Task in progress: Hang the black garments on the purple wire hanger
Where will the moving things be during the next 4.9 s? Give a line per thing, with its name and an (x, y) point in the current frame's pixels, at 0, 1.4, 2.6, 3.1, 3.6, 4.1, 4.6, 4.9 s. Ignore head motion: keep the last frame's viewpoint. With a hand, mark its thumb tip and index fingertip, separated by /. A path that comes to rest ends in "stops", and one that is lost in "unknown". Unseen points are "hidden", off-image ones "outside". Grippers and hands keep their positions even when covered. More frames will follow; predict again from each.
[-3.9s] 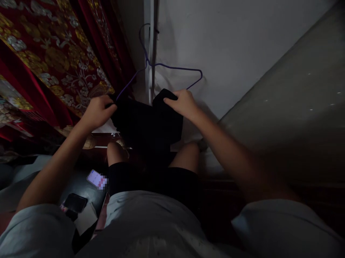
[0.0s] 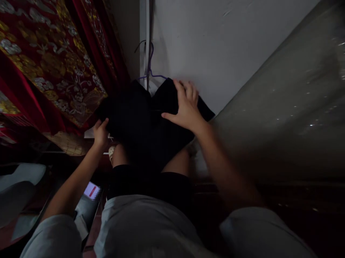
black short-sleeved top: (151, 125) (154, 114) (153, 125) (151, 122) (150, 118) (148, 141) (150, 150) (147, 139)
left hand: (110, 119)/(107, 122) (152, 147)/(152, 145) (153, 107)/(151, 101) (146, 87)/(141, 87) unknown
right hand: (160, 109)/(173, 81) (153, 142)/(151, 148) (155, 92)/(154, 105) (153, 105)/(152, 114) (153, 132)/(153, 139) (152, 141)/(152, 142) (153, 131)/(145, 130) (157, 109)/(155, 109)

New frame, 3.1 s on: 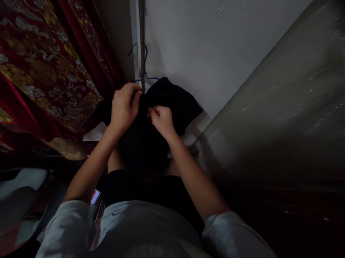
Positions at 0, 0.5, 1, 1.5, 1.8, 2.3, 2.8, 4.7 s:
black short-sleeved top: (147, 125) (147, 122) (145, 145) (147, 154) (145, 143) (147, 133) (145, 134) (166, 120)
purple wire hanger: (145, 82) (145, 82) (145, 82) (145, 82) (145, 82) (154, 82) (154, 80) (150, 55)
right hand: (149, 109)/(149, 118) (150, 136)/(150, 143) (150, 145)/(150, 146) (150, 135)/(142, 134) (154, 111)/(152, 112) (171, 106)/(180, 112) (167, 111)/(174, 116) (214, 97)/(203, 98)

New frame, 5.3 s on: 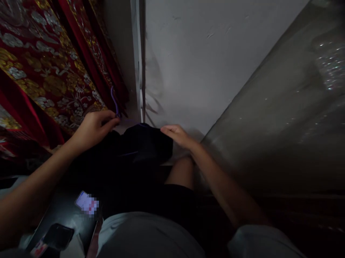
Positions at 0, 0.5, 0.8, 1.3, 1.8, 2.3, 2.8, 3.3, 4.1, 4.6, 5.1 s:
black short-sleeved top: (135, 154) (147, 134) (145, 130) (146, 135) (140, 127) (138, 129) (143, 128) (144, 129) (144, 126) (144, 130) (145, 135)
purple wire hanger: (120, 123) (130, 95) (129, 92) (139, 97) (138, 100) stops
left hand: (120, 121)/(117, 128) (134, 115)/(136, 109) (132, 125)/(137, 120) (122, 131)/(118, 130) (130, 139)/(131, 145) (136, 152)/(137, 148) (145, 163)/(141, 156) (144, 162)/(143, 160) (145, 162)/(145, 161) (141, 148)/(142, 142) (135, 98)/(137, 98)
right hand: (160, 127)/(160, 134) (181, 86)/(178, 98) (182, 81)/(178, 94) (189, 101)/(187, 111) (145, 147)/(143, 147) (143, 160)/(141, 163) (143, 161)/(144, 161) (145, 160)/(146, 162) (149, 158)/(147, 161) (141, 100)/(142, 107) (143, 108)/(147, 113)

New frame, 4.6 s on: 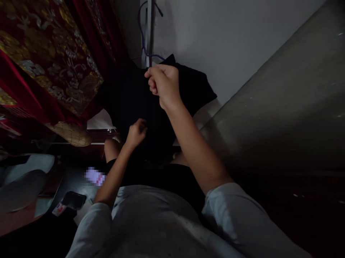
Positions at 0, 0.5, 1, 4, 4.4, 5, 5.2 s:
black short-sleeved top: (148, 108) (150, 113) (147, 106) (156, 108) (159, 98) (126, 144) (124, 144)
purple wire hanger: (146, 59) (146, 59) (146, 59) (143, 53) (115, 54) (122, 86) (119, 77)
left hand: (145, 127)/(146, 121) (139, 65)/(142, 65) (107, 118)/(114, 123) (120, 68)/(124, 68) (120, 62)/(122, 66) (140, 97)/(123, 105) (147, 89)/(120, 100)
right hand: (146, 68)/(147, 77) (149, 80)/(153, 86) (151, 116)/(150, 120) (210, 70)/(195, 73) (247, 10)/(192, 53) (144, 111)/(142, 84) (152, 109)/(154, 74)

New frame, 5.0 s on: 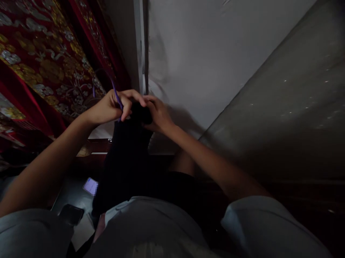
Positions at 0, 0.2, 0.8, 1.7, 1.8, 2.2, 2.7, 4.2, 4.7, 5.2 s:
black short-sleeved top: (125, 154) (123, 155) (156, 119) (149, 119) (145, 118) (147, 114) (149, 118) (153, 123) (147, 112) (166, 115)
purple wire hanger: (120, 108) (116, 105) (160, 72) (148, 83) stops
left hand: (137, 112)/(122, 119) (141, 107)/(119, 116) (123, 103)/(130, 97) (145, 141)/(143, 145) (145, 143)/(145, 146) (148, 150)/(140, 141) (146, 147)/(144, 148) (154, 92)/(154, 89) (108, 89)/(114, 92) (133, 122)/(133, 128)
right hand: (143, 123)/(140, 99) (150, 120)/(150, 91) (178, 103)/(189, 76) (164, 115)/(157, 88) (155, 113)/(149, 86) (154, 142)/(154, 140) (147, 151)/(148, 157) (154, 79)/(155, 94) (149, 104)/(150, 113) (159, 120)/(158, 127)

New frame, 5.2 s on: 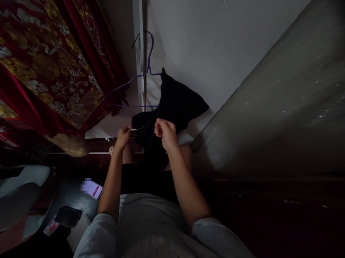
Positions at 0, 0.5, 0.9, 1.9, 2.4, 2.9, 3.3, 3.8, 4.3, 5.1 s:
black short-sleeved top: (164, 115) (149, 146) (150, 139) (158, 125) (160, 129) (159, 124) (164, 117) (127, 152) (142, 134) (152, 122)
purple wire hanger: (148, 84) (148, 84) (148, 84) (151, 81) (144, 80) (147, 79) (159, 62) (117, 114) (115, 98) (142, 80)
left hand: (131, 121)/(131, 127) (154, 115)/(153, 114) (130, 146)/(130, 145) (120, 95)/(125, 92) (129, 84)/(133, 85) (122, 88)/(122, 92) (127, 73)/(124, 67) (134, 112)/(139, 117) (117, 91)/(111, 80) (139, 135)/(144, 123)
right hand: (157, 119)/(156, 126) (145, 129)/(146, 127) (154, 103)/(154, 104) (196, 93)/(198, 85) (178, 93)/(164, 105) unknown

